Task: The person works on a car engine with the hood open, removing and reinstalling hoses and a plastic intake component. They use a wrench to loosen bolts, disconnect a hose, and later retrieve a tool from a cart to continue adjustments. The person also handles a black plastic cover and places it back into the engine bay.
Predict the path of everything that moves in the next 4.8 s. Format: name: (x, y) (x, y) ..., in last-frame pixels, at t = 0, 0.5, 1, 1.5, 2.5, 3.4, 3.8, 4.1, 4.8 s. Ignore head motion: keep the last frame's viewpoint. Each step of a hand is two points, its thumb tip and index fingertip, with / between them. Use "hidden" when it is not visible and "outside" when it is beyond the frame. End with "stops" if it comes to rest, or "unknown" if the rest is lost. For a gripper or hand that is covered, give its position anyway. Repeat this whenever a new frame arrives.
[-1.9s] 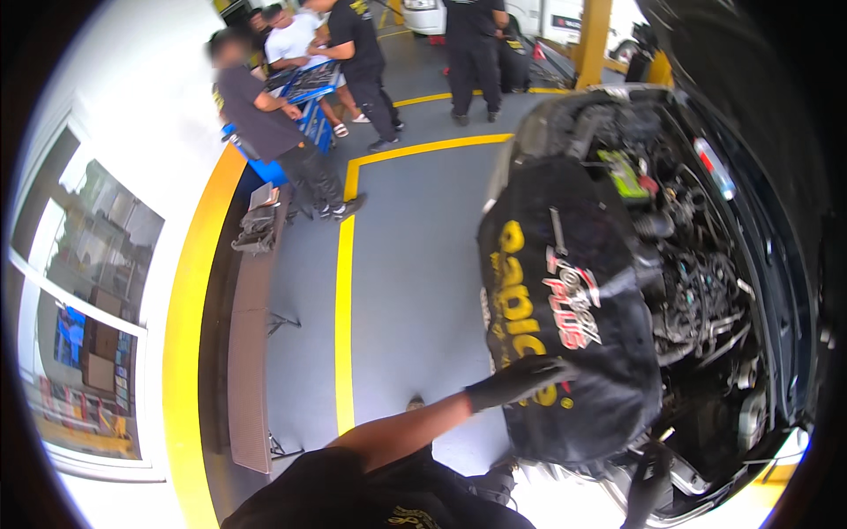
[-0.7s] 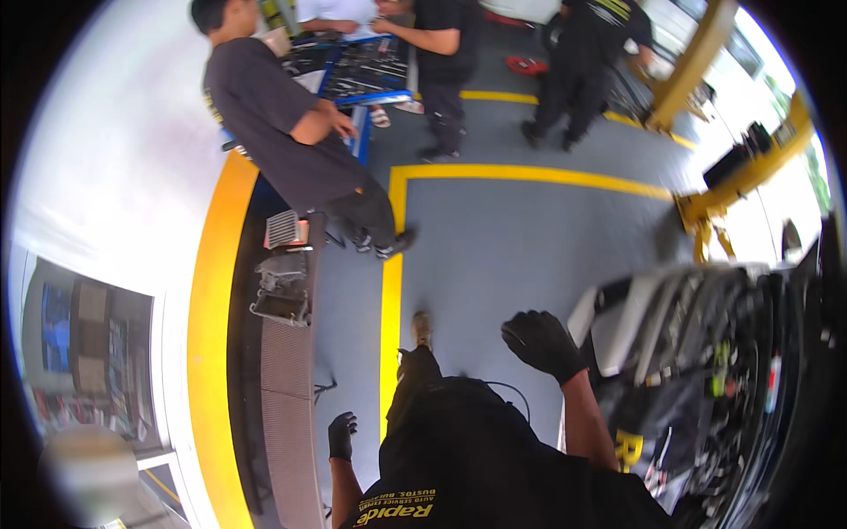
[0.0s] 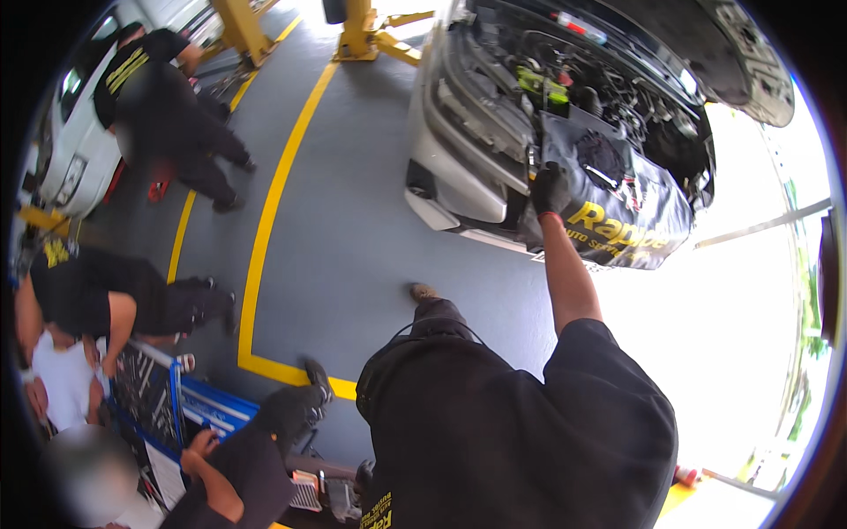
ratchet wrench with blue handle: hidden hidden hidden hidden (108, 449) (121, 442) (120, 441) (90, 445) (143, 393)
chrome socket extension bar: (532, 161) (427, 257) (303, 375) (212, 392) hidden hidden hidden (117, 471) (188, 389)
left hand: (348, 438)/(350, 433) (336, 383)/(335, 376) (305, 368)/(305, 364) (225, 383)/(223, 378) (153, 431)/(150, 428) (124, 465)/(125, 463) (122, 456)/(121, 455) (119, 467)/(115, 471) (185, 385)/(192, 382)
right hand: (541, 171)/(542, 166) (563, 145)/(562, 138) (353, 75)/(351, 68) (372, 144)/(372, 135) (143, 460)/(141, 463) (121, 439)/(122, 437) (122, 440)/(119, 435) (104, 441)/(98, 437) (184, 369)/(173, 371)

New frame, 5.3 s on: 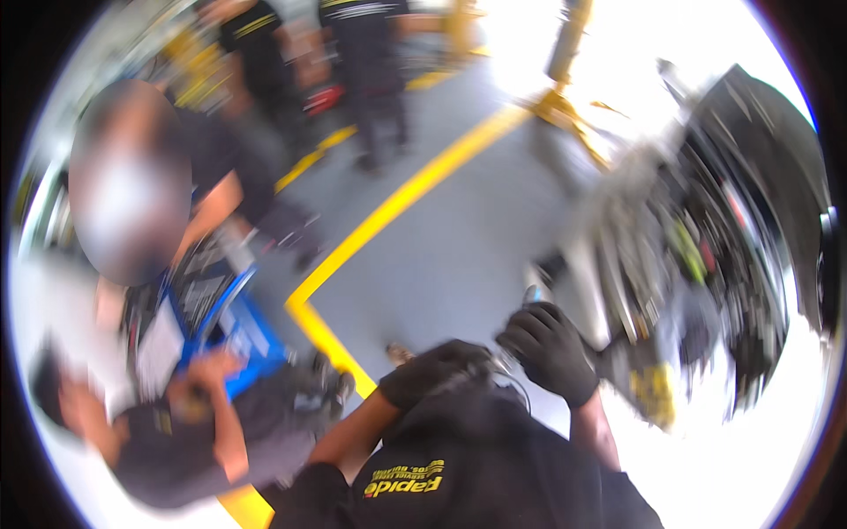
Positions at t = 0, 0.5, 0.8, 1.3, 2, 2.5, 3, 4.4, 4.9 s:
ratchet wrench with blue handle: (519, 331) (685, 486) (713, 472) (770, 387) (728, 348) (728, 350) (725, 341) (721, 349) (728, 351)
chrome socket extension bar: (487, 364) (656, 479) (690, 467) (755, 380) hidden hidden hidden hidden hidden
left hand: (484, 365)/(492, 364) (657, 475)/(647, 479) (695, 461)/(686, 463) (745, 374)/(741, 380) (725, 357)/(725, 353) (722, 356)/(722, 353) (724, 357)/(724, 354) (723, 350)/(724, 346) (719, 352)/(719, 349)
right hand: (512, 346)/(509, 337) (653, 484)/(665, 474) (685, 474)/(694, 468) (757, 391)/(761, 384) (724, 322)/(722, 323) (721, 324)/(720, 323) (720, 321)/(717, 323) (713, 326)/(710, 330) (722, 321)/(716, 329)

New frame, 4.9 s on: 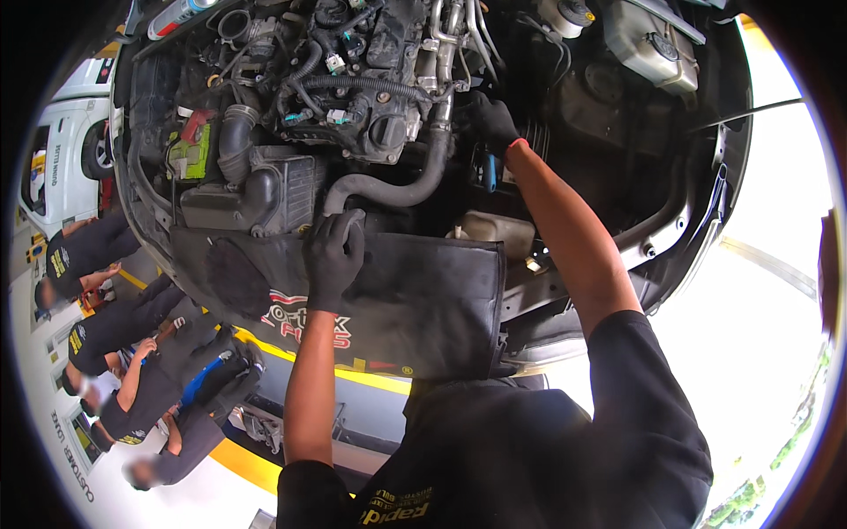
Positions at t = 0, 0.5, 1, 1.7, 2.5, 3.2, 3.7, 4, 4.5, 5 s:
ratchet wrench with blue handle: (488, 159) (491, 167) (471, 168) (489, 164) (492, 166) (482, 168) (480, 169) (488, 169) stops
left hand: (354, 226)/(358, 214) (472, 176)/(471, 176) (474, 154)/(478, 165) (498, 171)/(499, 173) (482, 160)/(486, 163) (474, 175)/(477, 164) (478, 156)/(489, 167) (480, 153)/(490, 156) (486, 179)/(488, 163) (473, 160)/(480, 155)
right hand: (463, 97)/(465, 115) (447, 97)/(455, 114) (457, 93)/(455, 110) (460, 115)/(454, 106) (455, 108)/(460, 111) (455, 110)/(455, 107) (457, 108)/(457, 106) (459, 104)/(460, 104) (451, 109)/(448, 107) (447, 100)/(448, 101)

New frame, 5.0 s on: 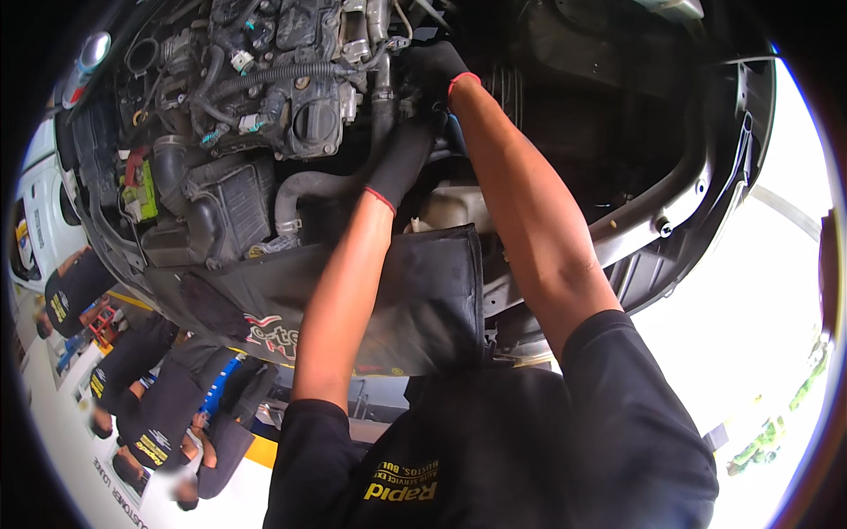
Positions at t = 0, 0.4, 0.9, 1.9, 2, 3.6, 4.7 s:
ratchet wrench with blue handle: (454, 126) (463, 115) (393, 262) (423, 242) (424, 241) (448, 213) (361, 324)
chrome socket extension bar: hidden (415, 92) (336, 213) (390, 176) (391, 174) (422, 150) (327, 309)
left hand: (432, 125)/(440, 116) (452, 116)/(455, 91) (403, 257)/(406, 241) (423, 251)/(410, 245) (423, 250)/(410, 245) (442, 235)/(425, 222) (332, 417)/(332, 407)
right hand: (391, 61)/(393, 62) (417, 38)/(418, 42) (410, 81)/(409, 58) (391, 77)/(404, 76) (391, 78)/(405, 75) (432, 31)/(440, 38) (357, 331)/(340, 320)

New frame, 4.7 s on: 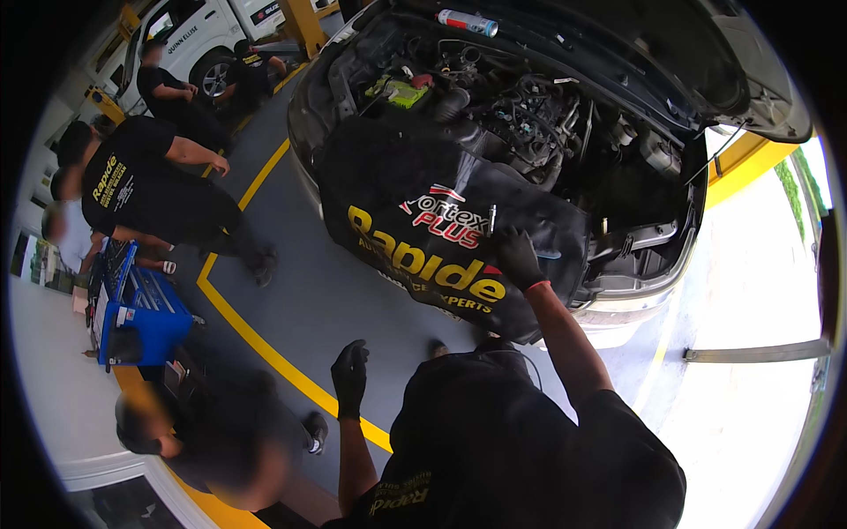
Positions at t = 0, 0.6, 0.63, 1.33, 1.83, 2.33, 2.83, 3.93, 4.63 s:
ratchet wrench with blue handle: (500, 243) (521, 256) stops
left hand: (360, 349)/(363, 343) (360, 186)/(362, 180) (363, 172)/(364, 166) (377, 149)/(378, 142) stops
right hand: (491, 249)/(483, 238) (513, 142)/(514, 131) (509, 128)/(509, 117) (464, 107)/(465, 100) (508, 79)/(503, 70) (497, 93)/(505, 82) (515, 89)/(527, 84) (506, 86)/(519, 79) (510, 85)/(508, 72)

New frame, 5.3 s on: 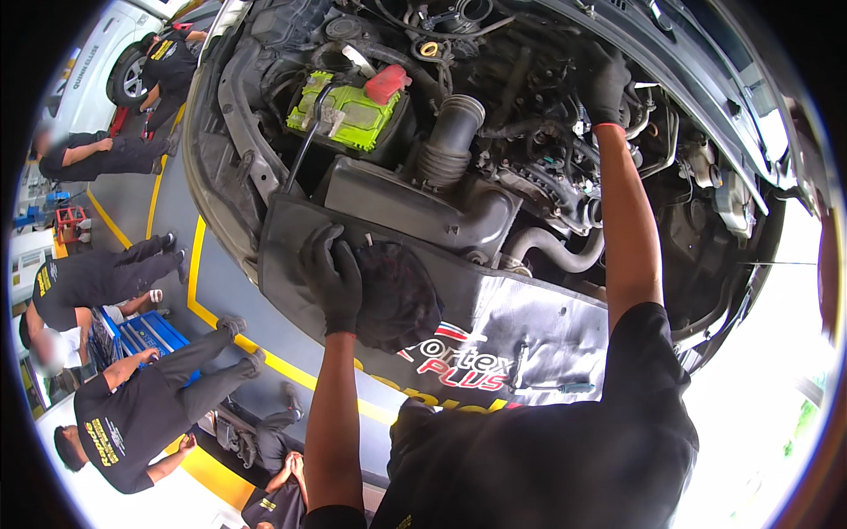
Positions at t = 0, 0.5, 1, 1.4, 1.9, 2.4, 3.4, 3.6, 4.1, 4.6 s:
black plastic air box cover: hidden hidden hidden hidden (241, 454) (241, 454) (241, 454) (241, 454) (257, 448) (266, 453)
left hand: (339, 244)/(338, 230) (337, 243)/(337, 229) (336, 244)/(335, 229) (346, 239)/(345, 226) (321, 305)/(314, 299) (348, 483)/(345, 479) (258, 450)/(259, 449) (261, 438)/(261, 442) (266, 425)/(277, 440) (269, 429)/(276, 429)
right hand: (575, 56)/(575, 44) (573, 50)/(589, 45) (569, 58)/(591, 50) (581, 93)/(608, 73) (477, 298)/(471, 284) (324, 413)/(309, 409) (220, 387)/(217, 385) (254, 356)/(255, 347) (242, 410)/(242, 403) (225, 460)/(225, 456)

